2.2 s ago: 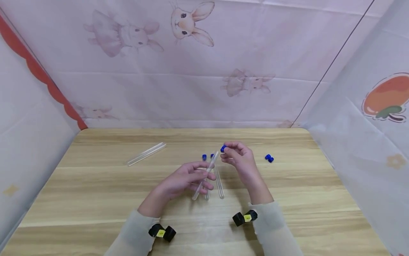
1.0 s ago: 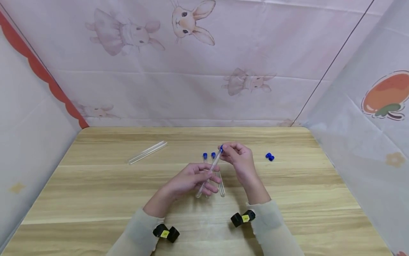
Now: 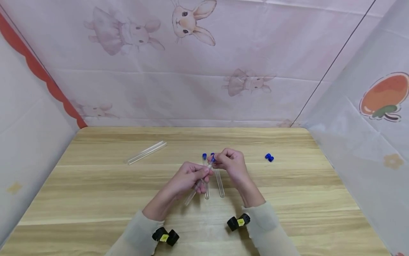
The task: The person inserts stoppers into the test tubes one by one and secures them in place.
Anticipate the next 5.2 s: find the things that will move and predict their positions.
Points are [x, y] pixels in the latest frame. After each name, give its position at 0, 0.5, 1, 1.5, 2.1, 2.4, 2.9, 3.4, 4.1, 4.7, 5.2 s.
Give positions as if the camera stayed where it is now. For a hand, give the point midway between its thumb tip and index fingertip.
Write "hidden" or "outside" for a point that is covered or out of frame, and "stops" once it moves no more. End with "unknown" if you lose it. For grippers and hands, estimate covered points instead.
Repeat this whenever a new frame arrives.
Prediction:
clear test tube: [199, 183] [205, 176] [198, 178] [187, 173] [184, 173] [185, 175] [187, 175] [186, 177] [184, 183] stops
blue stopper: [213, 160] [219, 150] [215, 151] [197, 145] [194, 151] [194, 153] stops
clear test tube: [148, 154] [148, 154] [148, 154] [148, 154] [148, 154] [148, 154] [148, 154] [148, 154] [148, 154] [156, 149] [156, 150]
left hand: [209, 172] [212, 166] [206, 166] [191, 159] [188, 162] [188, 164] [188, 164] [187, 164] [174, 154] [147, 151] [149, 153]
right hand: [214, 158] [216, 148] [214, 147] [196, 160] [191, 165] [191, 166] [191, 167] [192, 167] [221, 147] [260, 147] [264, 155]

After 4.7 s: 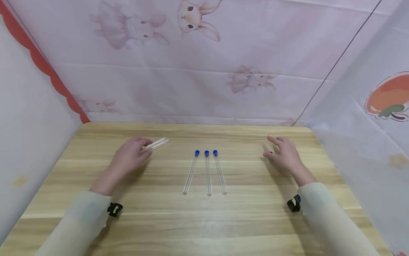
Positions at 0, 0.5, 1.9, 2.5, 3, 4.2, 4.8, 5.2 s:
clear test tube: [159, 145] [159, 146] [164, 157] [192, 161] [205, 166] [209, 172] [206, 173] [202, 176]
blue stopper: [271, 154] [271, 154] [264, 146] [244, 141] [232, 144] [224, 148] [222, 149] [218, 152]
left hand: [150, 147] [151, 149] [161, 156] [193, 158] [207, 164] [213, 167] stops
right hand: [263, 145] [266, 154] [258, 147] [238, 142] [228, 144] [222, 147] [220, 148] [217, 152]

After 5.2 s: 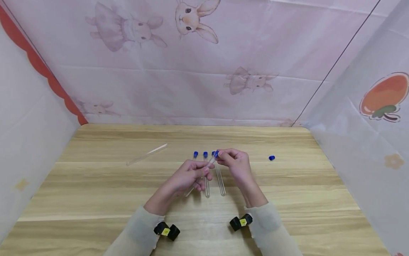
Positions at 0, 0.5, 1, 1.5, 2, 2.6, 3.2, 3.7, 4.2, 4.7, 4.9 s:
clear test tube: [201, 177] [208, 173] [206, 173] [213, 177] [226, 176] [241, 175] [238, 175] stops
blue stopper: [217, 154] [221, 150] [220, 149] [218, 150] [223, 148] [236, 151] [231, 153] stops
left hand: [209, 168] [213, 165] [213, 167] [214, 167] [222, 165] [234, 165] [234, 164] [233, 163] [211, 148] [159, 136] [153, 138]
right hand: [216, 153] [219, 148] [219, 148] [219, 147] [228, 160] [239, 160] [238, 160] [238, 160] [260, 152] [275, 150] [274, 148]

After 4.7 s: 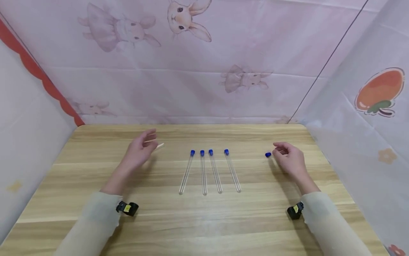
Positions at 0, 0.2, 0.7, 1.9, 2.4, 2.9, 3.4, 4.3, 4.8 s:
clear test tube: [159, 146] [159, 146] [159, 146] [151, 152] [165, 150] [180, 141] [184, 145] [192, 165] [200, 163]
blue stopper: [268, 154] [268, 154] [268, 154] [267, 152] [257, 144] [246, 143] [239, 139] [232, 140] [223, 142]
left hand: [155, 136] [149, 137] [146, 144] [147, 152] [165, 149] [181, 144] [180, 137] [195, 147] [204, 156]
right hand: [271, 147] [269, 145] [266, 148] [263, 153] [253, 146] [241, 144] [234, 140] [229, 139] [221, 142]

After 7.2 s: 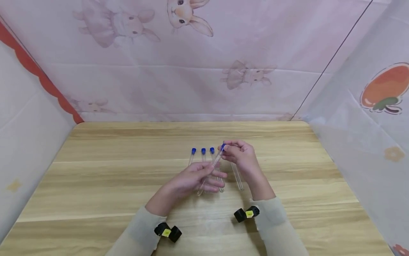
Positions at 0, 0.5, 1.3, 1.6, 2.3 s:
clear test tube: [210, 173] [210, 173] [206, 169] [191, 162] [169, 166]
blue stopper: [223, 146] [222, 146] [219, 143] [202, 137] [181, 145]
left hand: [216, 166] [215, 172] [209, 164] [193, 157] [169, 155]
right hand: [220, 146] [220, 146] [216, 142] [205, 145] [178, 153]

